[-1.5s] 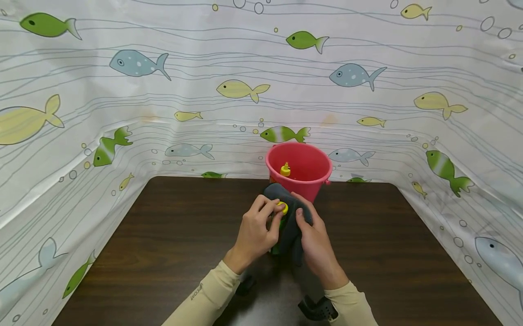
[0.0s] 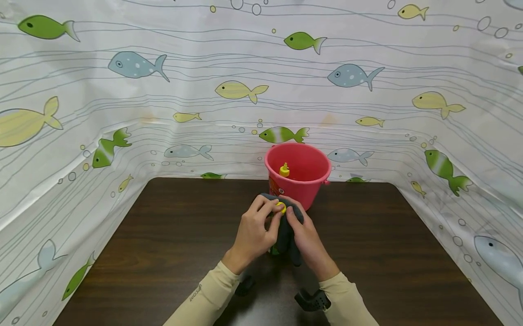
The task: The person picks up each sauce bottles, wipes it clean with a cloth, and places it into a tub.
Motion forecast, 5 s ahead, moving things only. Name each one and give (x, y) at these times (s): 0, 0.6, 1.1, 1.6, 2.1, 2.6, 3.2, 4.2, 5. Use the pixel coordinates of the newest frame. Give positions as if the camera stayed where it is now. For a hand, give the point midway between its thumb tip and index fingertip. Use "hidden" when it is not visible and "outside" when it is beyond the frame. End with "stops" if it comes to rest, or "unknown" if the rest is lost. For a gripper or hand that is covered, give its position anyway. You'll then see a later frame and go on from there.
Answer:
dark gray cloth: (288, 226) (288, 238) (288, 250) (291, 256) (291, 248) (293, 225) (298, 225) (285, 234) (287, 247)
right hand: (278, 203) (278, 212) (279, 220) (278, 225) (279, 217) (289, 203) (301, 204) (281, 212) (275, 221)

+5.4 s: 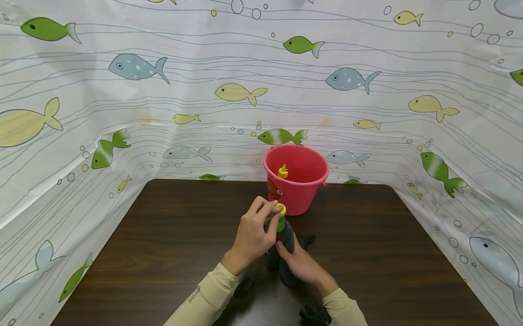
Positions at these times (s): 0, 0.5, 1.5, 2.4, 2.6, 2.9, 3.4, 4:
dark gray cloth: (286, 253) (287, 252) (290, 226) (288, 226) (286, 226) (286, 225) (286, 227) (286, 243)
right hand: (273, 232) (277, 227) (289, 205) (284, 209) (282, 209) (278, 209) (275, 212) (275, 223)

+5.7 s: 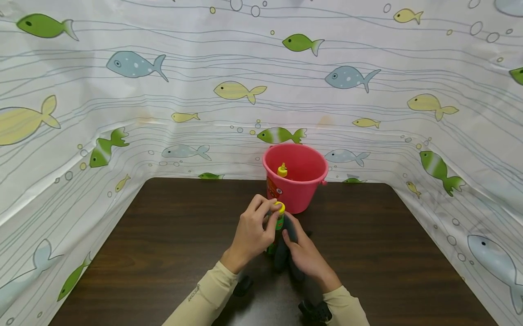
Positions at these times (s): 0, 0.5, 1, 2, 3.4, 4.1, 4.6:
dark gray cloth: (285, 248) (287, 221) (294, 217) (294, 223) (284, 239) (286, 250) (287, 256)
right hand: (276, 220) (286, 203) (301, 198) (297, 203) (273, 215) (274, 226) (277, 238)

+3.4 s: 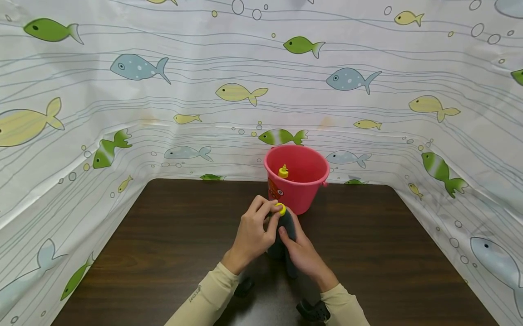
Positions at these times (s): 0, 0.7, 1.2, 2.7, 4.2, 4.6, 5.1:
dark gray cloth: (285, 240) (287, 251) (288, 257) (289, 225) (383, 240) (397, 248) (384, 260)
right hand: (274, 216) (275, 227) (278, 239) (284, 205) (389, 213) (401, 222) (355, 236)

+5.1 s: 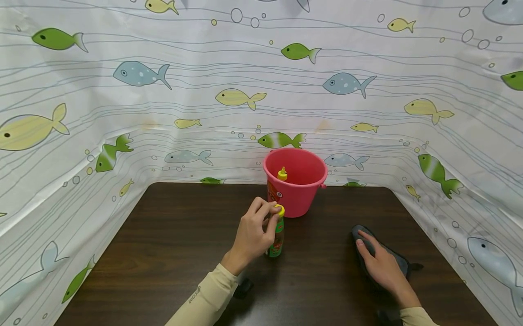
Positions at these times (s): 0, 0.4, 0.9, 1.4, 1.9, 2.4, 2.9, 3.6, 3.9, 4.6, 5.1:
green sauce bottle with yellow cap: (276, 234) (276, 233) (277, 234) (276, 233) (276, 232) (276, 232) (277, 232) (277, 233) (277, 232) (276, 226) (273, 200)
left hand: (274, 216) (275, 216) (274, 217) (275, 216) (275, 214) (275, 214) (275, 216) (276, 217) (277, 218) (277, 213) (274, 182)
right hand: (353, 237) (342, 244) (339, 249) (341, 196) (321, 172) (306, 173) (303, 181) stops

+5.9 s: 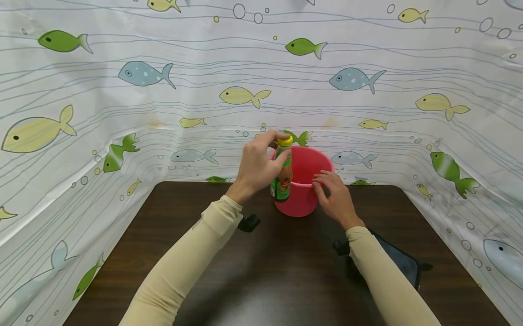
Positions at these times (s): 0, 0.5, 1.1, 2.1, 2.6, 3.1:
green sauce bottle with yellow cap: (282, 170) (291, 156) (301, 152) (303, 171) (302, 176) (297, 176)
left hand: (284, 143) (292, 128) (302, 128) (305, 154) (301, 167) (294, 172)

